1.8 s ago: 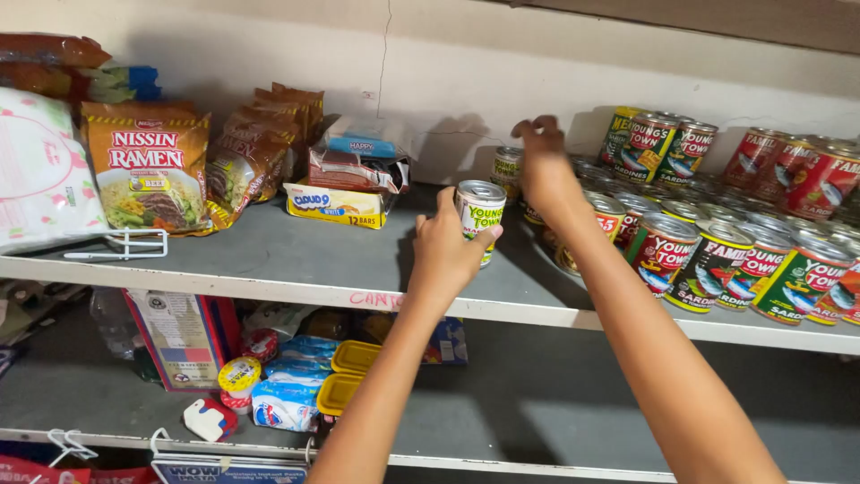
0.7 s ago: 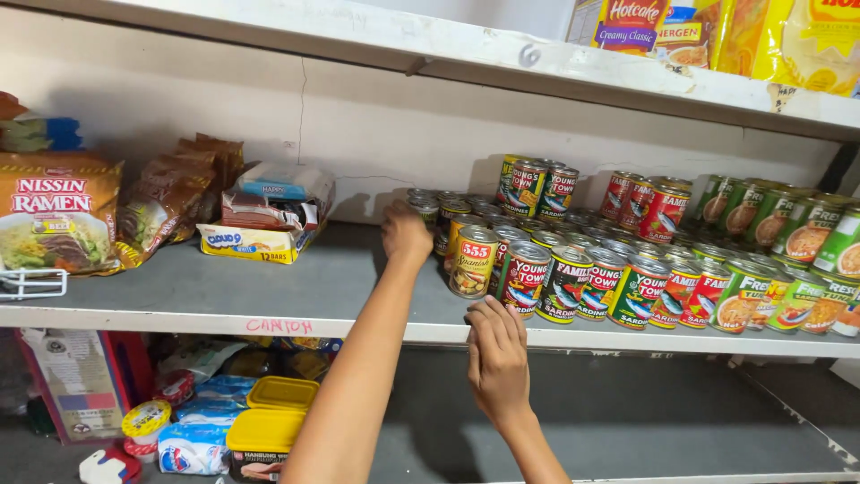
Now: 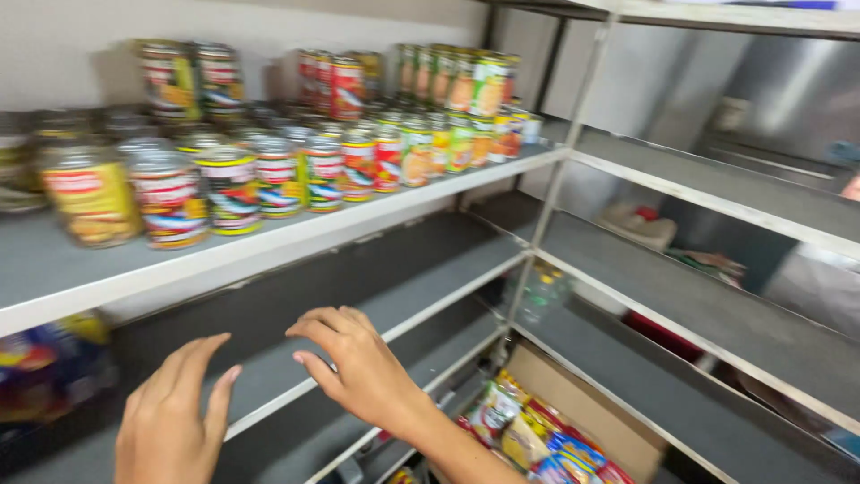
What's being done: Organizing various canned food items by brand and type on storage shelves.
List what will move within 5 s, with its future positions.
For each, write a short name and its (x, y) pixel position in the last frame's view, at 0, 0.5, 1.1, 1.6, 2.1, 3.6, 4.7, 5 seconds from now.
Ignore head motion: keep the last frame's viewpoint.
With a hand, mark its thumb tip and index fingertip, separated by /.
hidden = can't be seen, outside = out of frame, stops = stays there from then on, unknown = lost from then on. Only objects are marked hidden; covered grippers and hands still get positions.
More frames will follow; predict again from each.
white and green Young's Town can: hidden outside outside outside outside outside outside (731, 291)
white and green Young's Town can: hidden outside outside outside outside outside outside (778, 281)
left hand: (236, 374)/(222, 336) (596, 347)/(578, 351) outside outside outside outside outside (725, 270)/(729, 282)
right hand: (298, 359)/(294, 336) (733, 332)/(732, 326) outside outside outside outside outside (814, 239)/(772, 252)

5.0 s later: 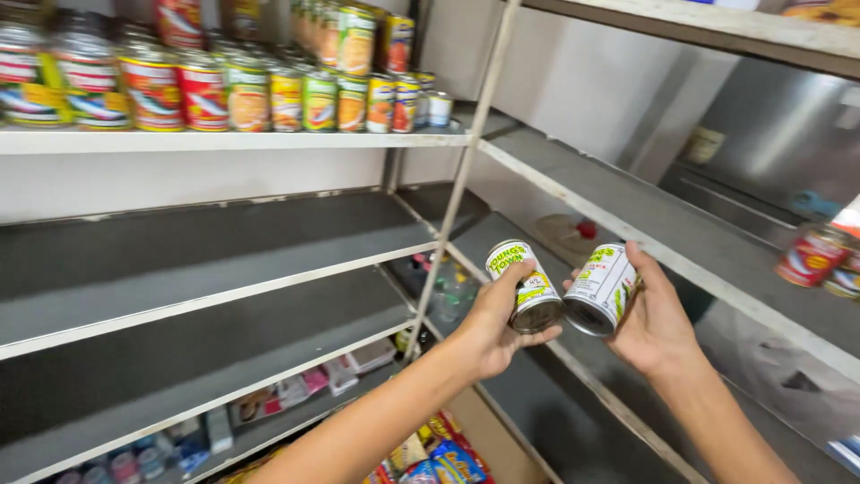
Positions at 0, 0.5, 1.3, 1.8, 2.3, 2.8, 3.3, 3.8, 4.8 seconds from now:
white and green Young's Town can: (523, 285) (87, 258) outside outside outside hidden hidden hidden hidden
white and green Young's Town can: (601, 289) (283, 247) outside outside outside outside outside outside hidden
left hand: (528, 263)/(540, 280) (154, 256)/(182, 250) outside outside outside outside outside outside (134, 230)/(138, 203)
right hand: (635, 246)/(599, 256) (287, 221)/(274, 213) outside outside outside outside outside outside (304, 241)/(313, 242)

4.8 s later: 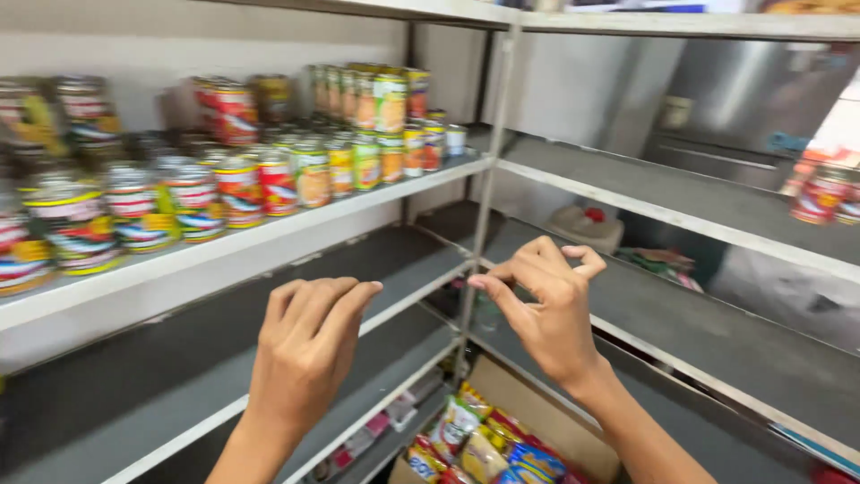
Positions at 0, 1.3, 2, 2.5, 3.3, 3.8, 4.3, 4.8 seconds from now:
red Family's sardine can: (818, 196) (851, 190) (834, 200) (834, 199) (819, 187) (668, 230) (422, 289) outside
red Family's sardine can: hidden (850, 166) (828, 173) (814, 178) outside (736, 236) (485, 263) (111, 334)
left hand: (361, 310)/(370, 288) (837, 222)/(820, 212) (836, 227)/(772, 199) (839, 217)/(791, 208) (842, 172)/(789, 180) (625, 198)/(630, 208) (422, 259)/(412, 259) outside
right hand: (479, 286)/(486, 285) (842, 212)/(849, 182) (814, 193)/(812, 190) (800, 190)/(825, 157) outside (752, 188)/(701, 209) (485, 212)/(452, 244) (107, 263)/(79, 303)

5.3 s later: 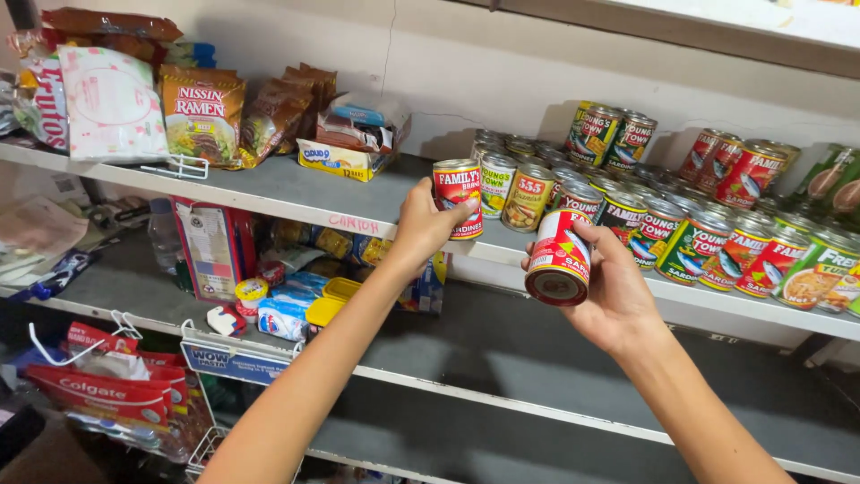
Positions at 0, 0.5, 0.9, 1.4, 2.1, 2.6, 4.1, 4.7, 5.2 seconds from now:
red Family's sardine can: (458, 199) (448, 179) (442, 169) (635, 183) (736, 202) (755, 205) (799, 195) stops
red Family's sardine can: (560, 257) (495, 208) (532, 188) (799, 174) (774, 180) (785, 179) outside stops
left hand: (476, 203)/(460, 189) (458, 191)/(443, 160) (451, 183)/(434, 143) (653, 198)/(627, 141) (760, 214)/(728, 169) (787, 213)/(736, 172) (811, 211)/(776, 178) (814, 215)/(774, 168) (757, 242)/(758, 173)
right hand: (580, 223)/(548, 228) (513, 192)/(497, 195) (551, 179)/(538, 182) (794, 158)/(785, 160) (739, 175)/(767, 166) (745, 172)/(773, 169) outside (857, 241)/outside (791, 199)/(822, 165)

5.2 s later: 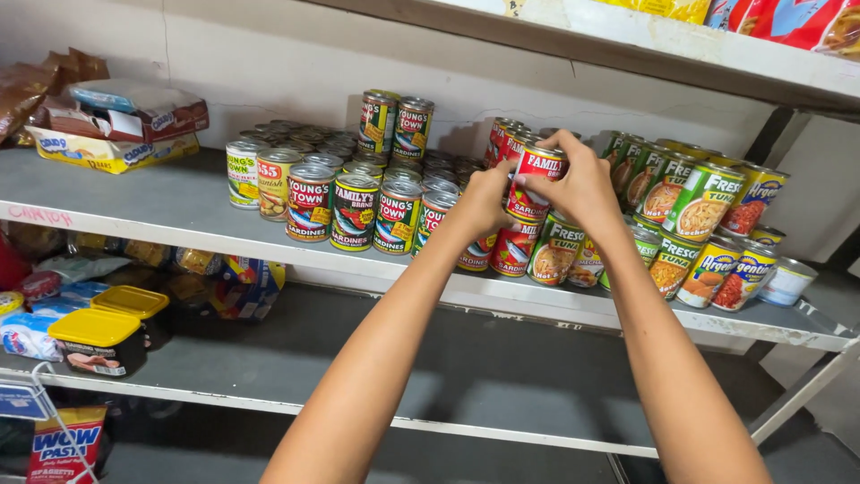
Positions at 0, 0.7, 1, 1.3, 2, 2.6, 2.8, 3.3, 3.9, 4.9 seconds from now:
left hand: (520, 227)/(516, 160) (511, 240)/(536, 192) (528, 257)/(554, 221) (540, 325)/(582, 306) outside unknown
right hand: (519, 180)/(544, 147) (545, 207)/(552, 144) (550, 251)/(588, 196) (593, 371)/(607, 321) unknown

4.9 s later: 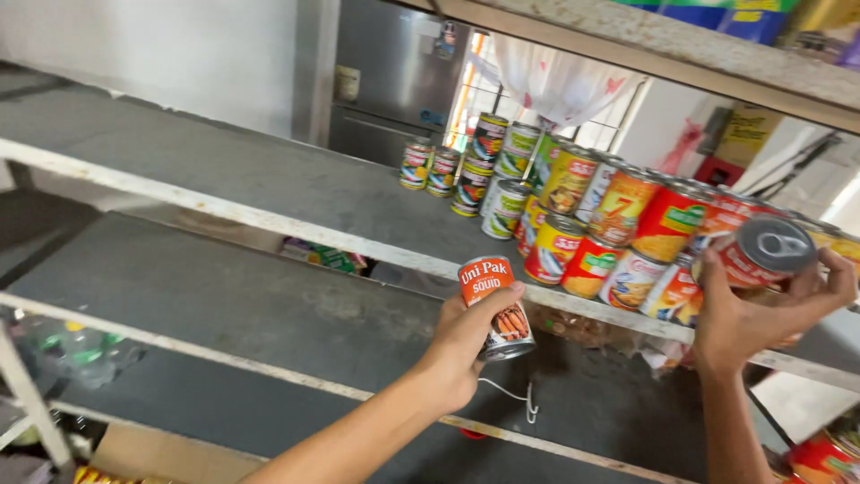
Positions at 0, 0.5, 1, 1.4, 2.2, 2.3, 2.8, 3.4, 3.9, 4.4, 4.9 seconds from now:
orange Uni Pak squid can: (496, 307) (265, 368) outside hidden hidden hidden hidden hidden hidden hidden hidden
orange Uni Pak squid can: (759, 255) (389, 338) outside outside hidden hidden hidden hidden hidden hidden hidden
left hand: (518, 288)/(514, 288) (249, 332)/(288, 337) outside unknown
right hand: (708, 256)/(821, 260) (406, 306)/(368, 316) outside outside unknown

